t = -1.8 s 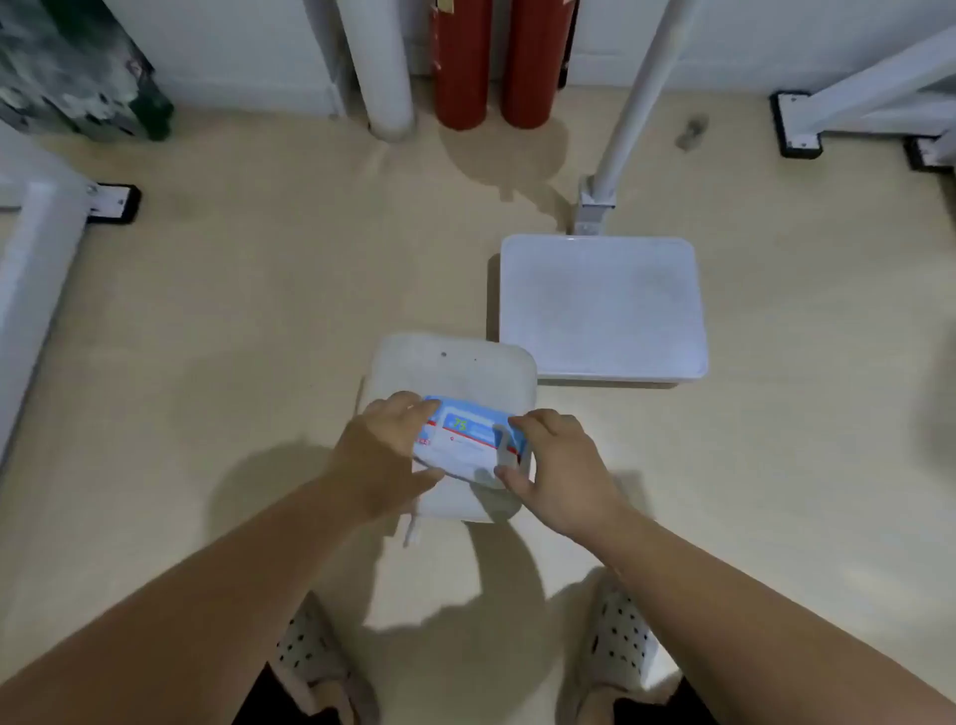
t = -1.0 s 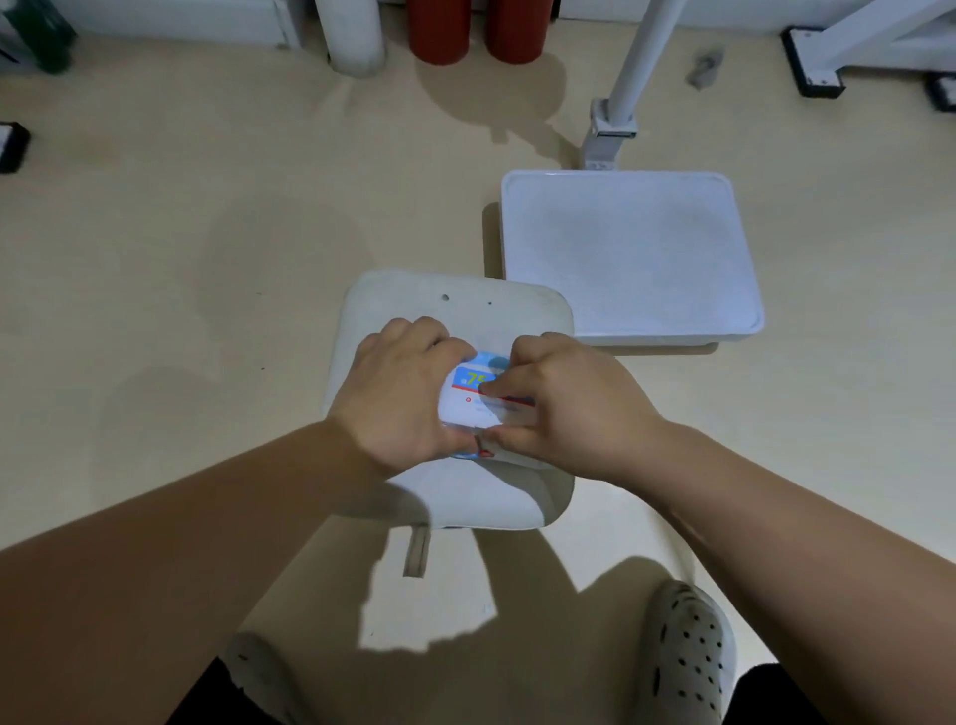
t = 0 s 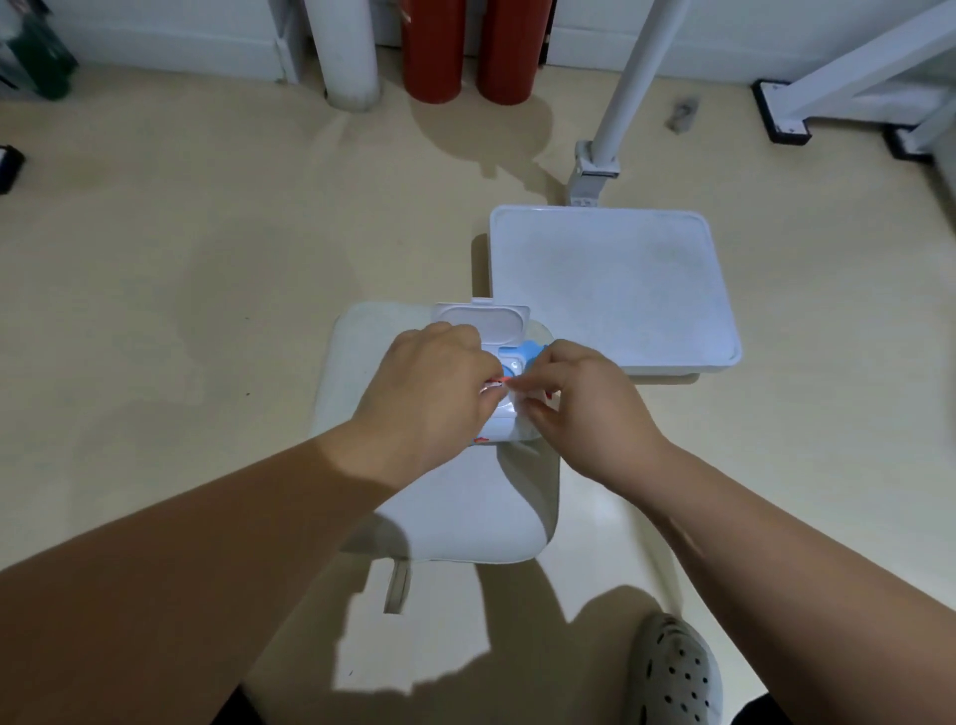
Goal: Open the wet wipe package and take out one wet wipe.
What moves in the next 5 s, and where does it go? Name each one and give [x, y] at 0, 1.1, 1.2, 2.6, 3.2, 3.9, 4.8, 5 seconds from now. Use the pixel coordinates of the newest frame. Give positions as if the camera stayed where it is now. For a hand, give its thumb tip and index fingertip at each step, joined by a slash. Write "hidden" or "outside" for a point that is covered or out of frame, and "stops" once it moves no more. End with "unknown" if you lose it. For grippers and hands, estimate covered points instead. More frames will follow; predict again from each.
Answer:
blue and white wet wipe package: [485, 392] [479, 394] [481, 393] [467, 393] [480, 393] [457, 398] [484, 384] [483, 382]
white wet wipe: hidden hidden hidden hidden hidden [454, 381] [500, 355] [498, 356]
left hand: [501, 374]/[485, 378] [495, 393]/[502, 388] [487, 395]/[501, 391] [493, 383]/[496, 395] [476, 366]/[468, 374] [414, 372]/[413, 383] [485, 383]/[489, 329] [487, 386]/[490, 352]
right hand: [525, 399]/[503, 383] [547, 393]/[511, 337] [548, 388]/[511, 337] [537, 402]/[507, 336] [530, 416]/[514, 336] [474, 387]/[466, 382] [523, 320]/[520, 343] [517, 324]/[512, 344]

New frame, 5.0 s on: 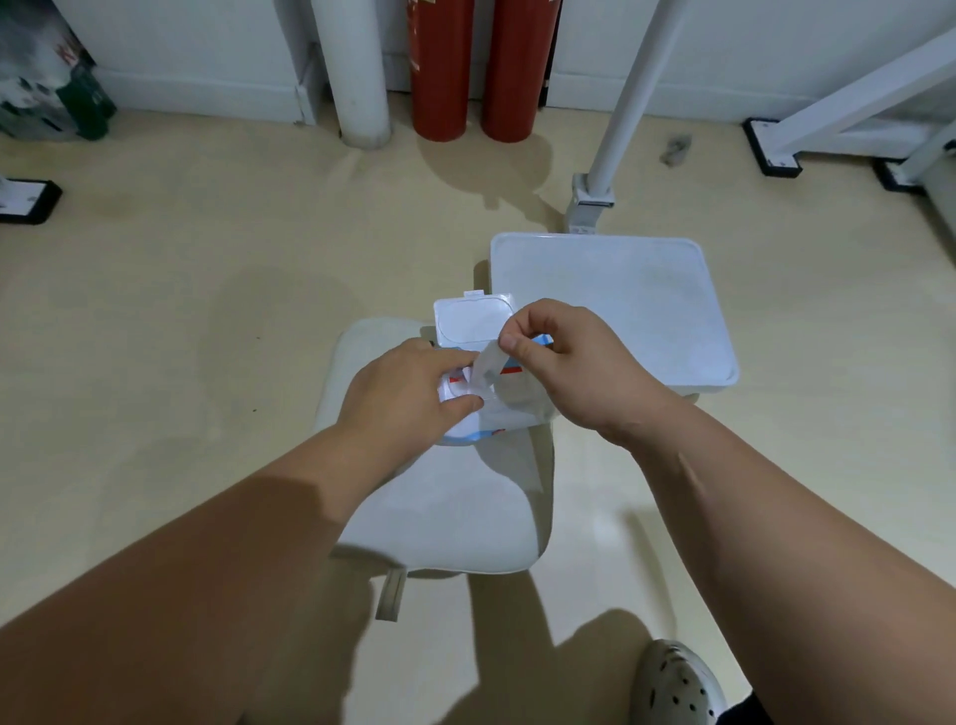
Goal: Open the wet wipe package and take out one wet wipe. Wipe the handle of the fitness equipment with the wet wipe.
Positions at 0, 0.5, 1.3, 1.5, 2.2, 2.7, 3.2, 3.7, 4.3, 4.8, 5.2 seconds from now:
blue and white wet wipe package: [478, 393] [488, 388] [490, 389] [490, 389] [504, 394] [504, 394] [504, 394] [504, 394] hidden hidden hidden
white wet wipe: [490, 365] [592, 266] [566, 363] [582, 353] [613, 306] hidden hidden hidden hidden hidden hidden
left hand: [481, 396]/[484, 364] [481, 398]/[473, 350] [472, 304]/[473, 298] [499, 375]/[475, 391] [596, 301]/[589, 241] unknown
right hand: [508, 334]/[503, 353] [626, 199]/[612, 230] [578, 319]/[576, 336] [606, 303]/[602, 323] [634, 273]/[638, 283] unknown

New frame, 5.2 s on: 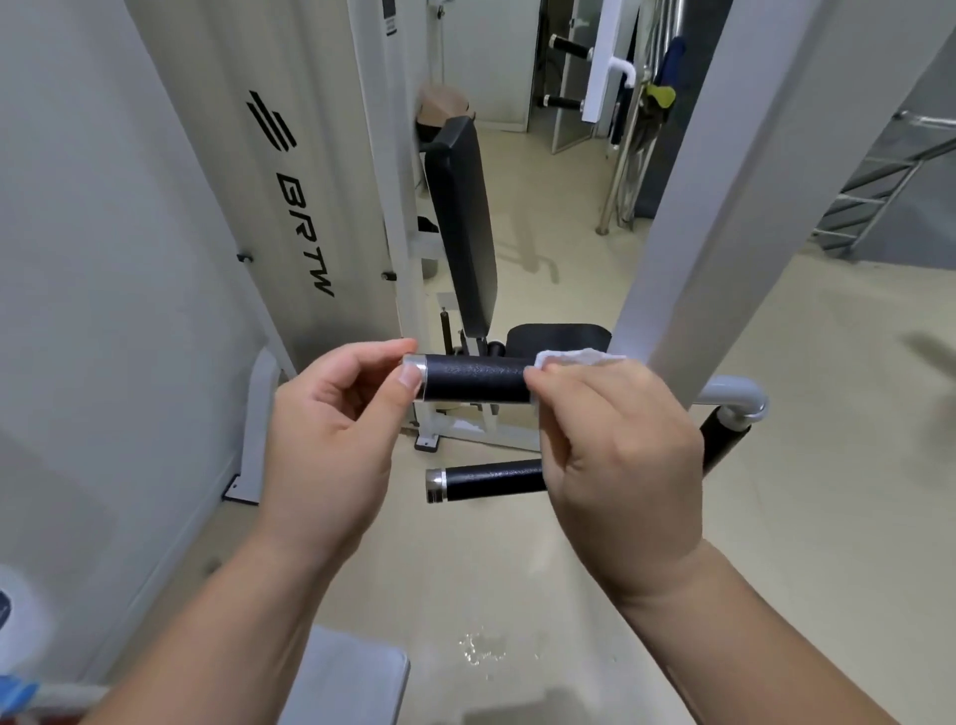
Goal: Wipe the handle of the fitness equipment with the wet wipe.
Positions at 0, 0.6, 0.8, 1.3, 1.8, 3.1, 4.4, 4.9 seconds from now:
white wet wipe: [568, 363] [507, 365] [461, 356] [464, 345] [518, 361] [516, 357] [463, 384] [471, 382]
right hand: [573, 383]/[548, 371] [518, 382]/[499, 378] [476, 374]/[455, 366] [469, 370]/[447, 365] [518, 376]/[503, 374] [531, 373]/[505, 363] [459, 400]/[459, 409] [477, 406]/[459, 394]

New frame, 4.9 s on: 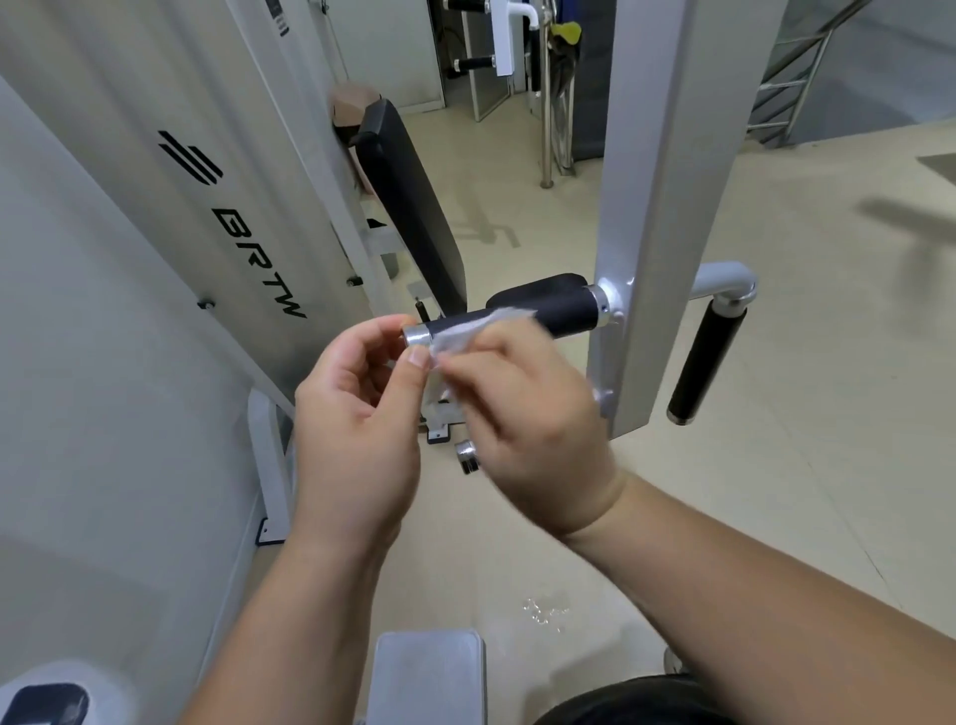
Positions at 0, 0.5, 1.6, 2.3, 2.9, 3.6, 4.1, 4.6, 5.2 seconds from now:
white wet wipe: [471, 333] [507, 331] [517, 290] [507, 272] [537, 282] [469, 301] [485, 294] [471, 289] [401, 348]
left hand: [416, 345]/[422, 322] [413, 346]/[419, 324] [514, 347]/[512, 304] [491, 268]/[495, 278] [524, 273]/[529, 282] [471, 304]/[465, 312] [471, 301]/[488, 297] [452, 301]/[459, 302] [387, 360]/[391, 338]
right hand: [482, 355]/[462, 349] [514, 353]/[501, 350] [545, 345]/[516, 282] [578, 396]/[554, 300] [573, 399]/[550, 313] [570, 413]/[553, 322] [569, 405]/[556, 308] [567, 406]/[550, 312] [568, 428]/[554, 319]

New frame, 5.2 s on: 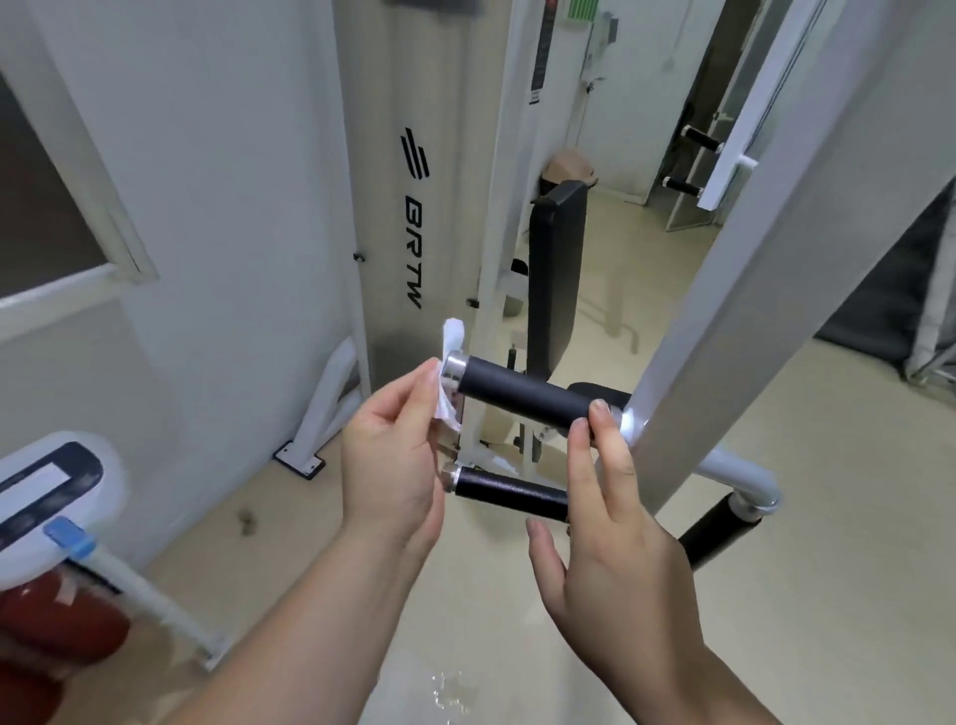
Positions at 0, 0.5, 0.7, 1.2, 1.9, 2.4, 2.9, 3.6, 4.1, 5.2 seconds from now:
white wet wipe: [448, 375] [513, 404] [524, 410] [559, 408] [520, 501] [531, 527] [465, 457] [520, 479] [561, 497] [537, 495]
left hand: [432, 377]/[446, 364] [522, 401]/[528, 405] [519, 390]/[523, 391] [581, 421]/[583, 425] [516, 516]/[526, 515] [525, 554]/[526, 551] [450, 473]/[451, 477] [558, 508]/[556, 510] [547, 509]/[550, 511] [528, 514]/[527, 521]
right hand: [537, 523]/[580, 428] [572, 530]/[583, 420] [613, 525]/[594, 418] [624, 521]/[602, 411] [650, 515]/[640, 458] [630, 509]/[610, 455] [621, 491]/[609, 445] [631, 495]/[618, 463] [633, 493]/[618, 462] [638, 504]/[615, 483]

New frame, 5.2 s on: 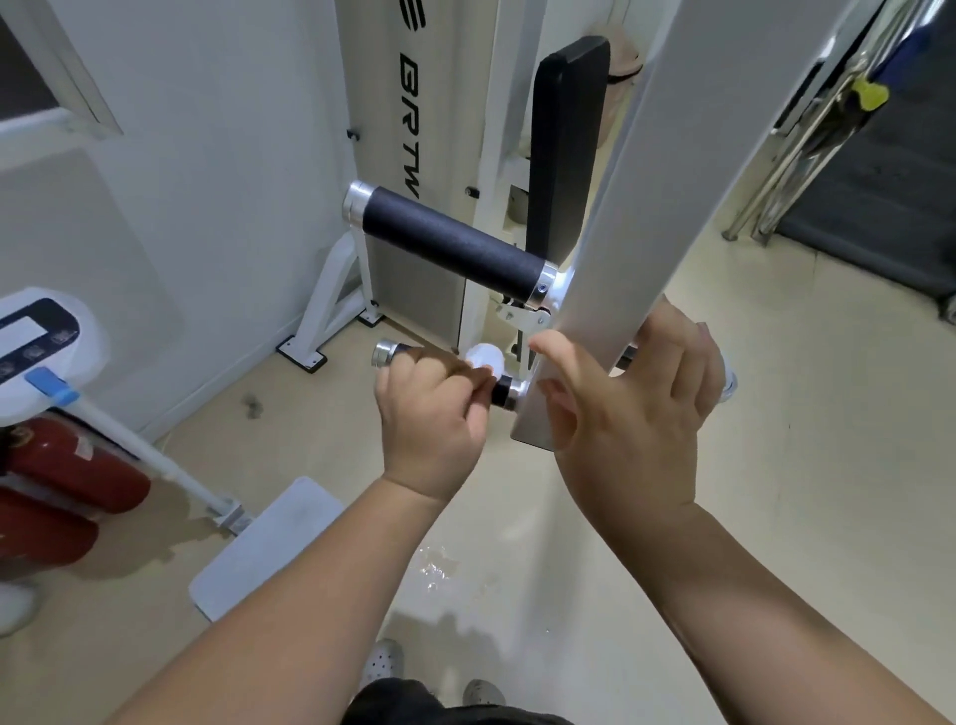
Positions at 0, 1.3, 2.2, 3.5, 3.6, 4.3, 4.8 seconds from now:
white wet wipe: [482, 360] [470, 352] [386, 343] [518, 364] [515, 361] [452, 345] [412, 328]
left hand: [470, 378]/[471, 387] [477, 358]/[481, 361] [417, 347]/[422, 357] [508, 353]/[512, 363] [508, 356]/[510, 370] [455, 334]/[435, 356] [405, 330]/[396, 355]
right hand: [576, 365]/[553, 339] [602, 373]/[560, 314] [596, 397]/[567, 321] [597, 375]/[574, 331] [592, 380]/[573, 337] [591, 377]/[578, 334] [591, 384]/[579, 343]

